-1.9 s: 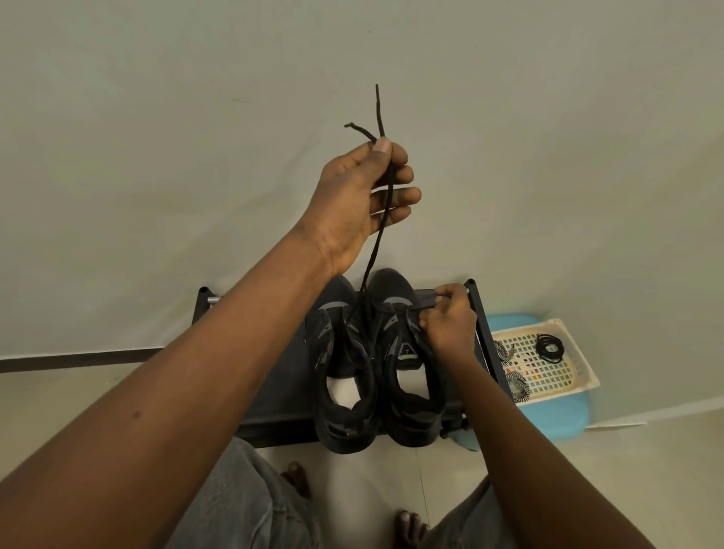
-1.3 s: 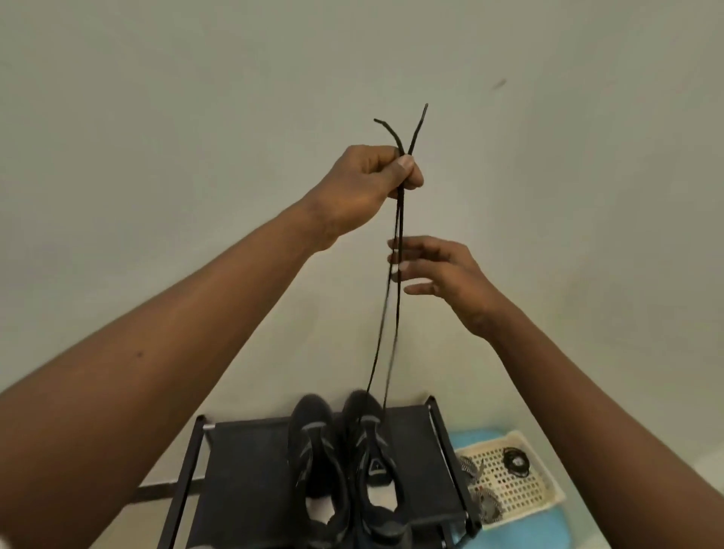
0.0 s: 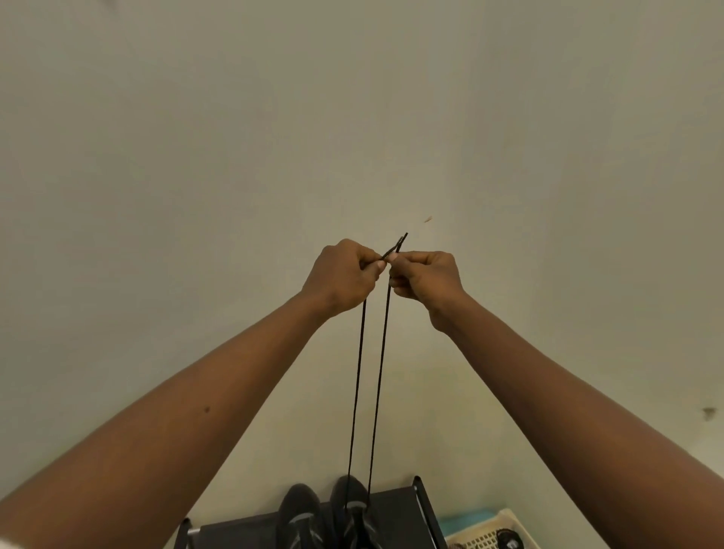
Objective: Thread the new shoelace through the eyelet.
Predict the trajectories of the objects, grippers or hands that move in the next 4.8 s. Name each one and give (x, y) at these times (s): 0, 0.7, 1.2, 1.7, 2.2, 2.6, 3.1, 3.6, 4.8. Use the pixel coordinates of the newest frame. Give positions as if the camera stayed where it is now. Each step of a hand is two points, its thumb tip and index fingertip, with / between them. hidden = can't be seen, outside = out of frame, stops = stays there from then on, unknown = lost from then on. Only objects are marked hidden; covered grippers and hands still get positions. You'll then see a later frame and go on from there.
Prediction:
black shoelace: (381, 362) (380, 371) (397, 431) (379, 512) (357, 513) (362, 514) (370, 514) (366, 517) (395, 493)
left hand: (379, 261)/(375, 280) (386, 261)/(384, 281) (299, 336)/(313, 333) (324, 461)/(335, 459) (351, 513)/(355, 512) (356, 513)/(357, 516) (363, 509)/(361, 520) (355, 520)/(360, 527) (361, 518)/(358, 515)
right hand: (390, 255)/(387, 263) (392, 247)/(387, 252) (434, 335)/(425, 336) (404, 472)/(394, 465) (358, 528)/(369, 520) (366, 523)/(370, 519) (377, 517)/(375, 516) (370, 513)/(371, 518) (444, 465)/(439, 460)

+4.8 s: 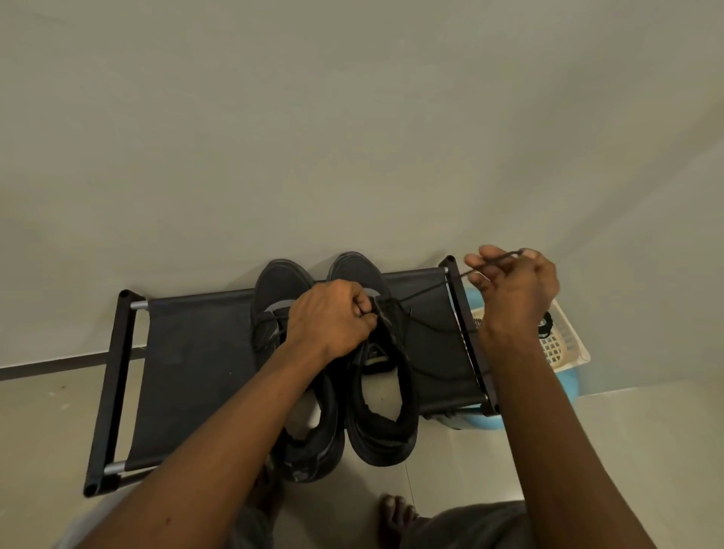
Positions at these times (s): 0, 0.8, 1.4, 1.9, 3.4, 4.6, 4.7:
black shoelace: (428, 290) (412, 282) (395, 307) (424, 285) (392, 303) (404, 280) (404, 282)
left hand: (371, 314)/(368, 309) (373, 313)/(368, 303) (377, 316)/(367, 298) (377, 314)/(362, 273) (376, 313)/(363, 272) (367, 269)/(371, 271) (344, 258)/(348, 261)
right hand: (523, 260)/(516, 251) (445, 259)/(439, 263) (392, 311)/(389, 311) (463, 259)/(455, 258) (398, 300)/(399, 293) (438, 249)/(436, 240) (447, 254)/(444, 246)

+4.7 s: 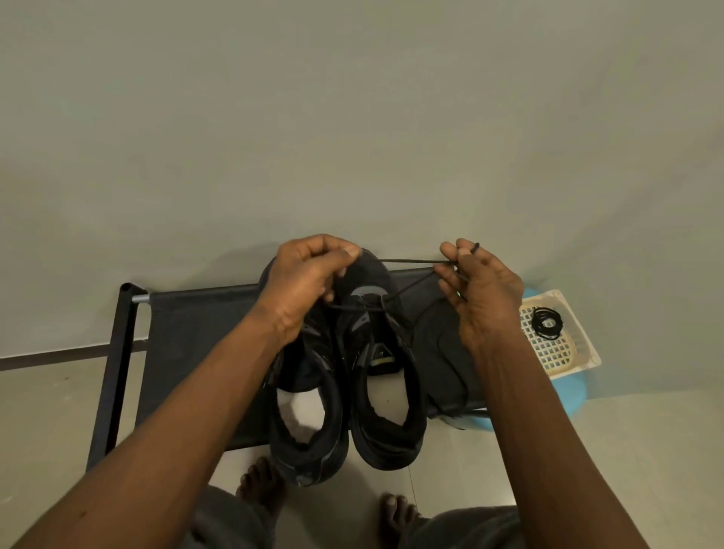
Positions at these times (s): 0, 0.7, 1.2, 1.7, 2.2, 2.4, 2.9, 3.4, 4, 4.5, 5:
black shoelace: (413, 281) (377, 268) (410, 278) (379, 288) (377, 286) (375, 305) (365, 313) (361, 313) (360, 308) (360, 307) (360, 298)
left hand: (351, 254)/(355, 258) (360, 274)/(362, 269) (327, 269)/(341, 252) (356, 289)/(374, 278) (367, 278)/(370, 266) (376, 312)/(341, 332) (361, 324)/(338, 340) (360, 327)/(340, 340) (357, 311)/(345, 327) (349, 308)/(352, 310) (341, 285)/(340, 287)
right hand: (458, 252)/(456, 244) (394, 273)/(382, 267) (455, 275)/(455, 269) (392, 284)/(387, 254) (379, 288)/(378, 285) (383, 304)/(382, 309) (373, 305)/(371, 308) (364, 314)/(363, 318) (369, 313)/(362, 316) (368, 309)/(365, 311) (375, 304)/(370, 307)

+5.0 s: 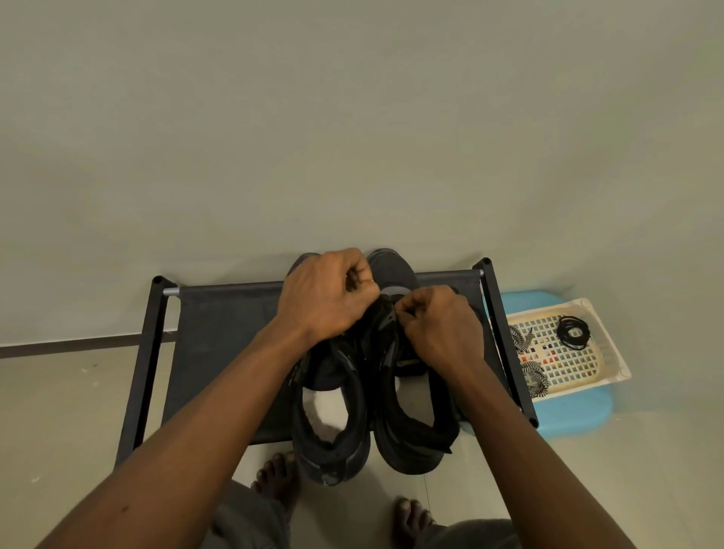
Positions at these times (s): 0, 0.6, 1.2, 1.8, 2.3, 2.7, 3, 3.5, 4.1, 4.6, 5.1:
black shoelace: (387, 299) (390, 303) (389, 307) (377, 303) (382, 315) (382, 305) (341, 298) (379, 313) (324, 294) (328, 308) (382, 307)
left hand: (369, 286)/(368, 288) (380, 294)/(377, 293) (377, 306)/(376, 315) (335, 297)/(342, 310) (360, 314)/(357, 298) (351, 288)/(352, 304) (277, 257)/(285, 269) (361, 321)/(366, 314) (225, 268)/(236, 268) (247, 241)/(274, 257) (395, 354)/(394, 376)
right hand: (401, 306)/(395, 309) (397, 307)/(393, 311) (399, 307)/(394, 313) (403, 294)/(399, 296) (392, 326)/(395, 314) (399, 320)/(409, 309) (393, 319)/(411, 308) (392, 322)/(409, 310) (394, 322)/(417, 309) (392, 319)/(415, 310) (408, 282)/(397, 287)

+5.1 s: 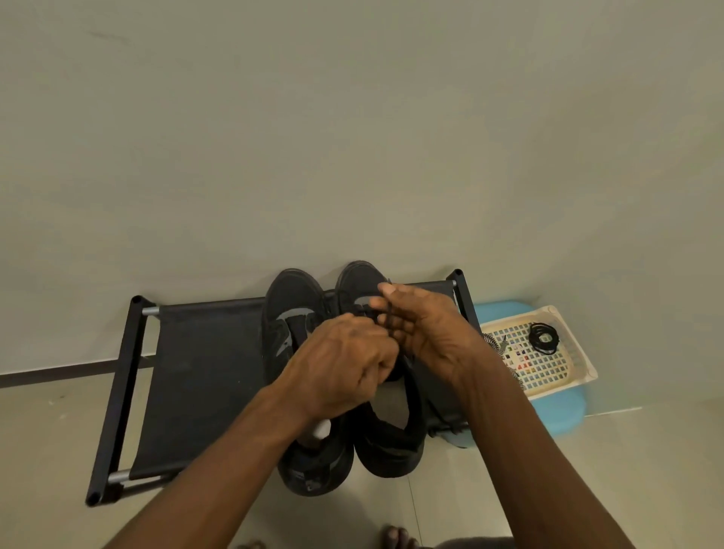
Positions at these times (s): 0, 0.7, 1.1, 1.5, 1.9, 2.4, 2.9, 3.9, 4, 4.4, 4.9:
black shoelace: (362, 310) (366, 312) (379, 318) (382, 318) (384, 321) (390, 318) (395, 317) (405, 309) (408, 305) (429, 311) (407, 322)
left hand: (375, 354)/(375, 374) (371, 316)/(384, 294) (374, 323)/(375, 325) (377, 321)/(378, 325) (378, 319)/(378, 322) (380, 317)/(385, 320) (386, 321)/(382, 316) (394, 331)/(390, 304) (392, 333)/(390, 301) (390, 331)/(389, 297) (394, 333)/(379, 290)
right hand: (386, 287)/(375, 293) (375, 320)/(374, 318) (387, 328)/(389, 318) (402, 333)/(398, 314) (392, 334)/(389, 320) (402, 319)/(396, 320) (416, 307)/(408, 310) (417, 303)/(414, 308) (425, 294)/(421, 298) (459, 266)/(456, 264) (404, 322)/(409, 331)

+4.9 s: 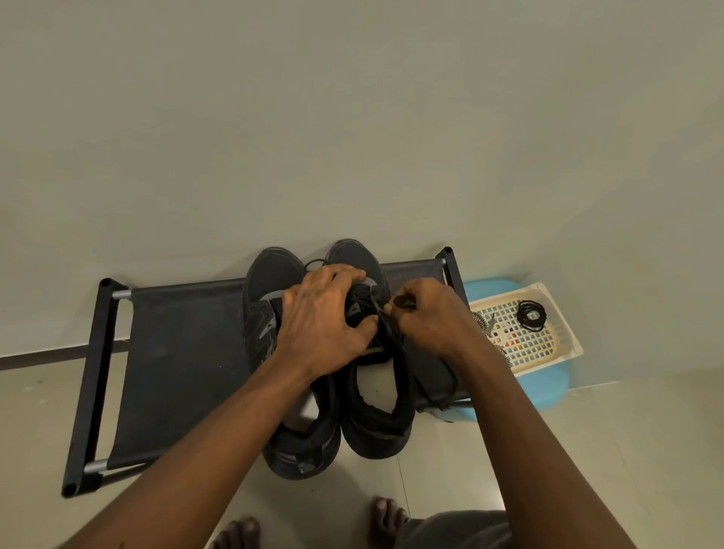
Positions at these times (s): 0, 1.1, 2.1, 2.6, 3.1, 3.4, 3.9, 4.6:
black shoelace: (391, 306) (398, 304) (384, 297) (389, 314) (381, 305) (391, 296) (388, 268) (382, 259)
left hand: (376, 318)/(362, 272) (374, 315)/(354, 266) (368, 313)/(352, 267) (370, 311)/(353, 267) (371, 311)/(354, 265) (371, 311)/(355, 267) (380, 285)/(377, 275) (277, 233)/(285, 244)
right hand: (388, 306)/(393, 314) (408, 297)/(409, 304) (397, 303)/(386, 301) (402, 320)/(397, 325) (382, 303)/(390, 319) (393, 287)/(397, 302) (402, 259)/(384, 227) (435, 260)/(426, 261)

